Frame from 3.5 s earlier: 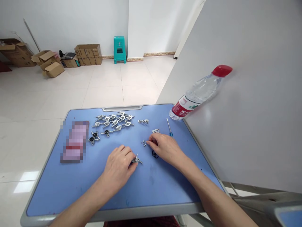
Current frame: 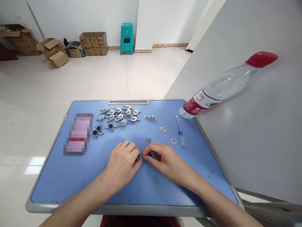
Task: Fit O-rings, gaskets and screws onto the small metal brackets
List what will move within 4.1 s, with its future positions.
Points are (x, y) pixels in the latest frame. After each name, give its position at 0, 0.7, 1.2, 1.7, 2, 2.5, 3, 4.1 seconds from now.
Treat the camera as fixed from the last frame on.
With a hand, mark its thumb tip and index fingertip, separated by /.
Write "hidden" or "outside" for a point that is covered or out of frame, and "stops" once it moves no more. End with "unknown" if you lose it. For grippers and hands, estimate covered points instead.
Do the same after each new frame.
screwdriver with clear purple handle: hidden (164, 158) (156, 149) (155, 151) (155, 151) (149, 155) hidden (149, 155)
right hand: (147, 155)/(145, 159) (154, 143)/(150, 144) (158, 145)/(152, 147) (153, 149)/(148, 153) (153, 150)/(147, 153) (153, 157)/(140, 154) (150, 153)/(141, 144) (153, 155)/(141, 148)

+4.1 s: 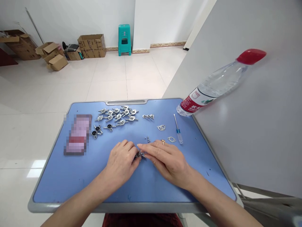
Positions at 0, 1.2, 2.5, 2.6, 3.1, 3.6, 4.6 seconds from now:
small metal bracket assembly: (140, 154) (139, 155) (142, 163) (142, 163) (143, 164) (141, 160) (138, 158)
screwdriver with clear purple handle: (145, 153) (156, 149) (165, 134) (165, 135) (164, 135) (163, 136) (155, 146)
left hand: (138, 154)/(137, 156) (137, 158)/(135, 155) (141, 163)/(142, 162) (142, 165)/(142, 161) (142, 161)/(143, 163) (138, 157)/(140, 160) (137, 157)/(138, 157)
right hand: (150, 153)/(137, 146) (153, 146)/(149, 142) (163, 133)/(156, 127) (163, 134)/(157, 127) (162, 135)/(154, 128) (161, 136)/(156, 137) (151, 143)/(147, 145)

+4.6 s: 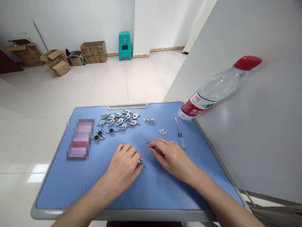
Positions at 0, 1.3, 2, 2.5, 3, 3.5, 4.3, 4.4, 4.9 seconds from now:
screwdriver with clear purple handle: (158, 151) hidden hidden (156, 154) (160, 144) (157, 147) (151, 153) (151, 153) (149, 156)
tiny silver screw: (149, 148) (142, 159) hidden hidden hidden hidden hidden hidden hidden
right hand: (154, 148)/(149, 150) (150, 158)/(144, 162) (150, 161)/(147, 168) (154, 156)/(145, 153) (160, 145)/(153, 142) (155, 149)/(153, 152) (151, 155)/(146, 157) (151, 155)/(146, 157) (149, 158)/(142, 157)

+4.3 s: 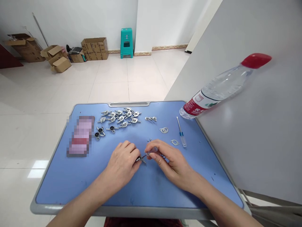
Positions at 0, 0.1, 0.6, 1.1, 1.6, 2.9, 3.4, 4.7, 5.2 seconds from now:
screwdriver with clear purple handle: (152, 151) (152, 151) (150, 154) (147, 157) (149, 154) (148, 156) (146, 158) (148, 157) (147, 155)
right hand: (152, 153)/(147, 155) (152, 153)/(146, 155) (150, 156)/(143, 155) (150, 156)/(140, 150) (152, 153)/(143, 149) (151, 157)/(140, 151) (150, 156)/(140, 149) (151, 156)/(141, 154) (151, 157)/(140, 154)

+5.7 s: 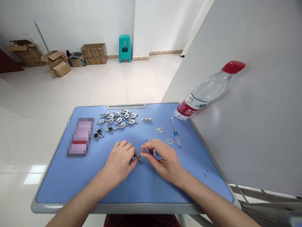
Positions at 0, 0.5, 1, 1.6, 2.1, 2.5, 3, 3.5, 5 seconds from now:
screwdriver with clear purple handle: (146, 151) (144, 152) (144, 154) (144, 155) (147, 151) (147, 152) (147, 154) (151, 153) (155, 147)
left hand: (134, 155)/(133, 159) (133, 157)/(134, 159) (134, 157)/(135, 159) (135, 156)/(134, 162) (136, 156)/(138, 156) (138, 159)/(139, 156) (139, 159)/(141, 158) (136, 156)/(141, 158) (131, 158)/(148, 154)
right hand: (143, 152)/(143, 153) (145, 154)/(136, 146) (147, 153)/(138, 153) (144, 154)/(142, 157) (146, 152)/(141, 151) (148, 153)/(140, 151) (150, 153)/(140, 153) (150, 153)/(147, 157) (159, 142)/(156, 139)

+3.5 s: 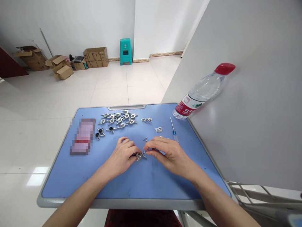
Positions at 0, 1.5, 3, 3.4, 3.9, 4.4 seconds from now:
screwdriver with clear purple handle: (148, 149) (152, 144) (147, 152) (144, 153) stops
left hand: (136, 154)/(140, 156) (130, 156)/(147, 152) (140, 158)/(136, 158) (139, 157)/(138, 156) (141, 161)/(138, 158) (141, 158)/(138, 156)
right hand: (148, 149)/(145, 153) (155, 139)/(153, 137) (142, 150)/(144, 152) (145, 153)/(134, 147) (144, 149)/(139, 151) (145, 154)/(141, 156)

